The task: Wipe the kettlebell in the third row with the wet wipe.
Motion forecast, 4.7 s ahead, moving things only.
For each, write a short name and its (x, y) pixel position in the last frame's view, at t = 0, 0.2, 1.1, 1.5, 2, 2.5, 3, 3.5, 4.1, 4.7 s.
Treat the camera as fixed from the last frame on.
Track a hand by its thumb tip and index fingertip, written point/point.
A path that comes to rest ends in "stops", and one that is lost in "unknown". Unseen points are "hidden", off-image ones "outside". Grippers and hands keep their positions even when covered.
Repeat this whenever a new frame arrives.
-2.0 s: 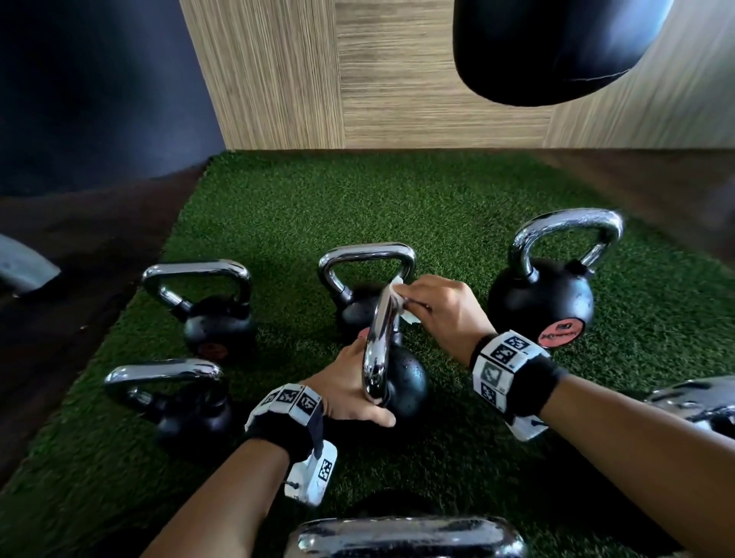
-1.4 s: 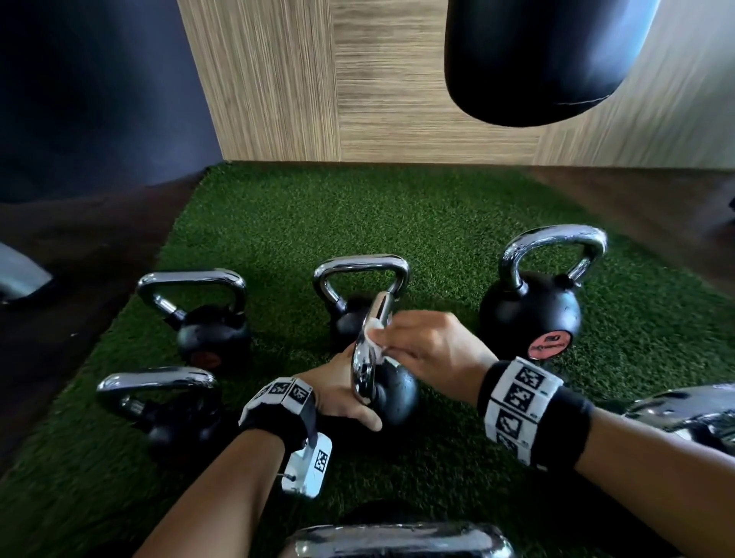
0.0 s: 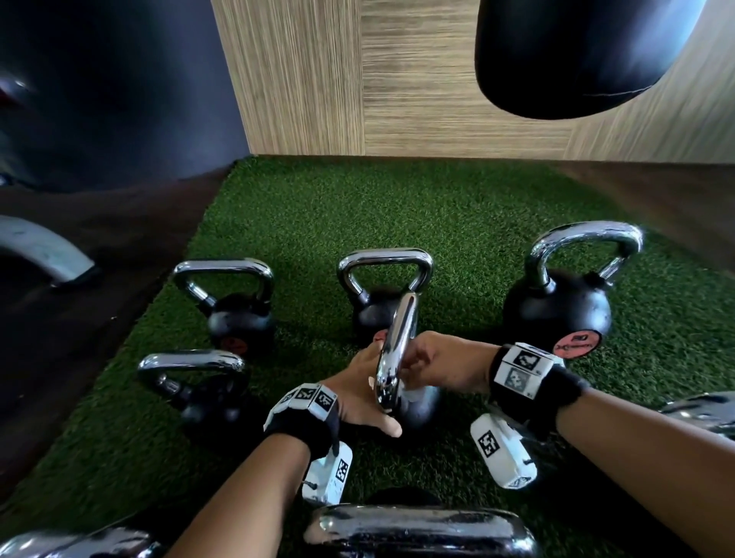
white wet wipe: (374, 381) (378, 371) (417, 325) (418, 332) (418, 338) (430, 332) (456, 348) (460, 352) (430, 445) (411, 511)
black kettlebell with chrome handle: (405, 385) (405, 388) (406, 378) (406, 377) (407, 377) (407, 371) (404, 380) (390, 387) stops
black kettlebell with chrome handle: (419, 538) (419, 538) (419, 538) (419, 538) (419, 538) (419, 538) (419, 538) (419, 538) (419, 538) (415, 555)
left hand: (397, 431)/(406, 346) (402, 435)/(413, 368) (403, 435)/(395, 345) (404, 431)/(395, 340) (405, 430)/(394, 343) (421, 397)/(400, 311) (367, 381)/(412, 311) (333, 360)/(369, 302) (294, 465)/(341, 415) outside/(381, 491)
right hand: (397, 387)/(385, 385) (397, 378)/(378, 374) (409, 333)/(424, 319) (413, 317)/(425, 303) (418, 310)/(426, 291) (422, 324)/(399, 288) (457, 319)/(445, 322) (452, 337)/(439, 334) (432, 451)/(407, 405) (407, 516)/(396, 504)

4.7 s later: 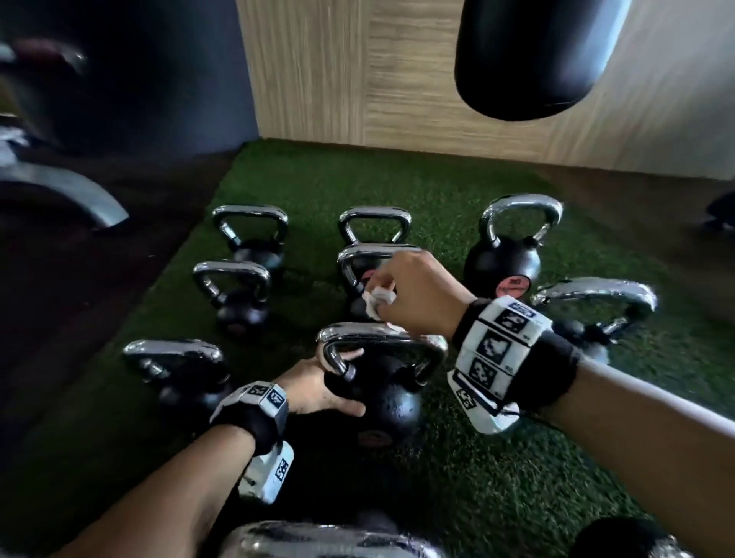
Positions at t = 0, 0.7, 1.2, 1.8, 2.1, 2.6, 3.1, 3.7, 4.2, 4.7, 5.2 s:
white wet wipe: (378, 301) (402, 323) (397, 329) (396, 334) (407, 340) (444, 352) (462, 363) (439, 392) (380, 287) (367, 290) (388, 335)
left hand: (363, 412)/(362, 349) (361, 409)/(355, 352) (360, 411)/(357, 352) (362, 407)/(359, 350) (364, 407)/(359, 348) (364, 408)/(358, 351) (363, 407)/(357, 351) (315, 397)/(321, 371) (351, 242)/(360, 266) (364, 289)/(372, 278) (396, 333)/(401, 327)
right hand: (376, 299)/(371, 302) (396, 317)/(392, 316) (389, 325)/(385, 322) (400, 325)/(406, 324) (418, 316)/(419, 327) (440, 323)/(439, 324) (453, 365)/(447, 351) (437, 394)/(440, 382) (379, 289)/(393, 257) (419, 308)/(424, 260) (400, 376)/(407, 364)

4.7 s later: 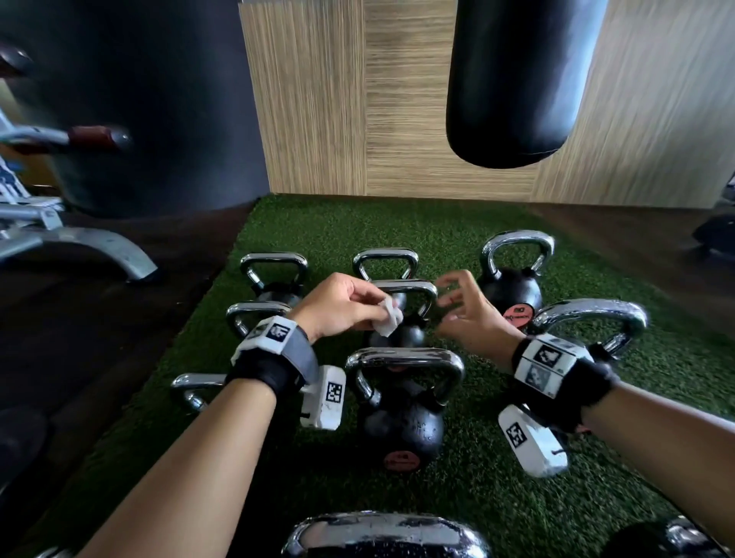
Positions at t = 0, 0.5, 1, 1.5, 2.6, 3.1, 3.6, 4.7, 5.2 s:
white wet wipe: (388, 316) (409, 355) (357, 352) (341, 363) (395, 370) (401, 350) (406, 331) (388, 405) (388, 429)
left hand: (386, 315)/(392, 306) (417, 352)/(420, 348) (356, 361)/(360, 341) (345, 375)/(347, 350) (397, 359)/(383, 362) (399, 363)/(398, 369) (400, 337)/(410, 334) (388, 410)/(393, 401) (388, 434)/(390, 428)
right hand: (434, 330)/(435, 288) (420, 397)/(426, 386) (422, 396)/(432, 399) (422, 395)/(432, 397) (435, 432)/(417, 429) (394, 395)/(407, 390) (400, 394)/(410, 386) (400, 394)/(416, 386) (404, 397)/(409, 390)

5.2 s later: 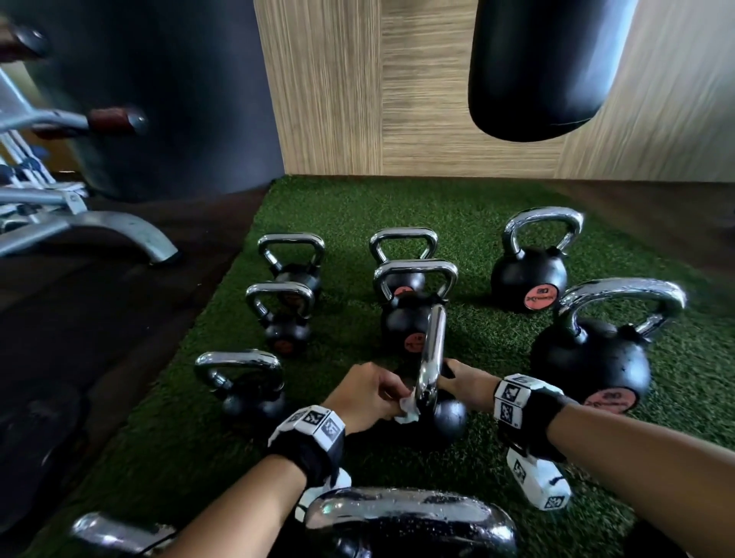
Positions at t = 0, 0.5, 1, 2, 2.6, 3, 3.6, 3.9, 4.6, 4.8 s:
white wet wipe: (408, 408) (401, 322) (427, 306) (447, 320) (437, 325) (433, 348) (430, 398) (423, 390) (405, 371) (406, 367)
left hand: (408, 413)/(410, 407) (396, 323)/(392, 313) (409, 343)/(415, 318) (446, 433)/(425, 353) (439, 419)/(437, 370) (434, 417)/(446, 368) (433, 423)/(427, 405) (428, 434)/(435, 402) (429, 434)/(440, 373) (428, 432)/(441, 368)
right hand: (424, 377)/(429, 371) (417, 327)/(411, 294) (424, 307)/(426, 293) (444, 324)/(441, 322) (439, 329)/(437, 313) (430, 357)/(436, 345) (428, 397)/(430, 385) (429, 401)/(422, 396) (425, 379)/(415, 372) (425, 371)/(414, 361)

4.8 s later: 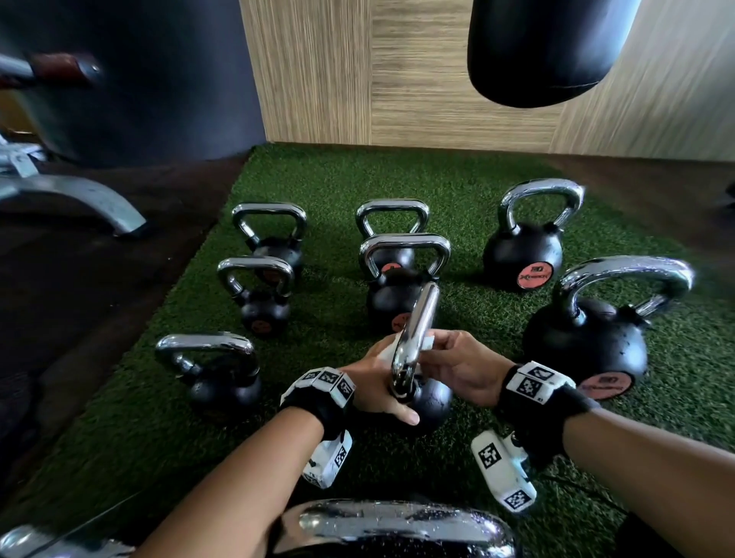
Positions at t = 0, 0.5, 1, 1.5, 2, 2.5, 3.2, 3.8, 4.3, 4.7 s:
white wet wipe: (394, 352) (436, 314) (441, 306) (407, 322) (454, 332) (453, 312) (477, 322) (436, 426) (432, 512) (412, 553)
black kettlebell with chrome handle: (415, 368) (418, 369) (418, 368) (420, 367) (420, 370) (414, 370) (416, 376) (427, 419) stops
larger black kettlebell with chrome handle: (395, 535) (395, 535) (395, 535) (395, 535) (395, 535) (395, 535) (395, 535) (395, 535) outside outside
left hand: (415, 419)/(430, 351) (415, 420)/(417, 340) (414, 422)/(415, 335) (416, 422)/(414, 332) (441, 394)/(412, 349) (390, 377)/(400, 330) (373, 350)/(400, 286) outside/(288, 511) outside/(353, 508) outside/(353, 511)
right hand: (414, 357)/(402, 345) (419, 328)/(438, 318) (429, 318)/(443, 315) (429, 318)/(432, 329) (454, 333)/(451, 292) (450, 313)/(444, 294) (474, 321)/(469, 297) (438, 445)/(402, 401) (445, 515)/(409, 470) (392, 557)/(386, 533)

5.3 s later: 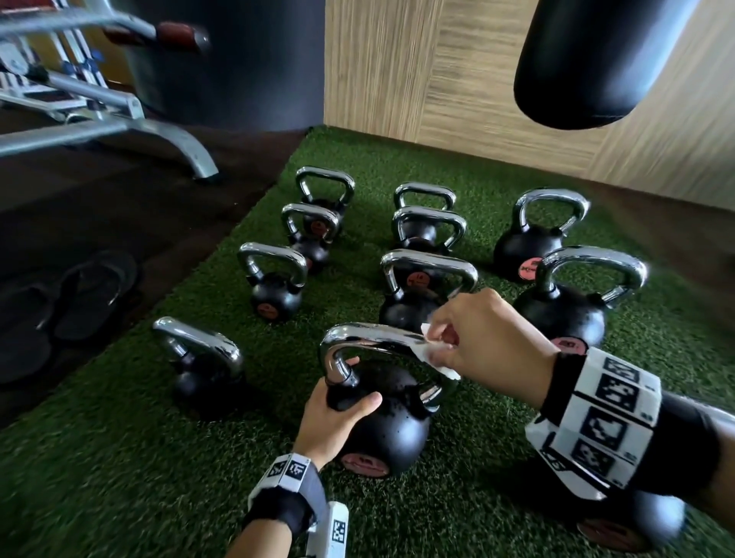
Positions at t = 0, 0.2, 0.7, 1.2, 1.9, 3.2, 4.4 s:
white wet wipe: (440, 356) (464, 375) (470, 398) (454, 420) (414, 365) (348, 327) (349, 355)
larger black kettlebell with chrome handle: (382, 402) (382, 401) (382, 402) (382, 403) (380, 420) (384, 404) (397, 400)
left hand: (381, 400)/(360, 370) (377, 402)/(362, 369) (378, 400)/(361, 368) (384, 395)/(356, 400) (401, 358)/(415, 341) (338, 322)/(344, 313) (347, 340)/(349, 338)
right hand: (424, 351)/(428, 346) (454, 371)/(459, 357) (463, 405)/(464, 387) (450, 424)/(447, 410) (408, 366)/(419, 338) (408, 415)/(414, 389) (421, 455)/(433, 446)

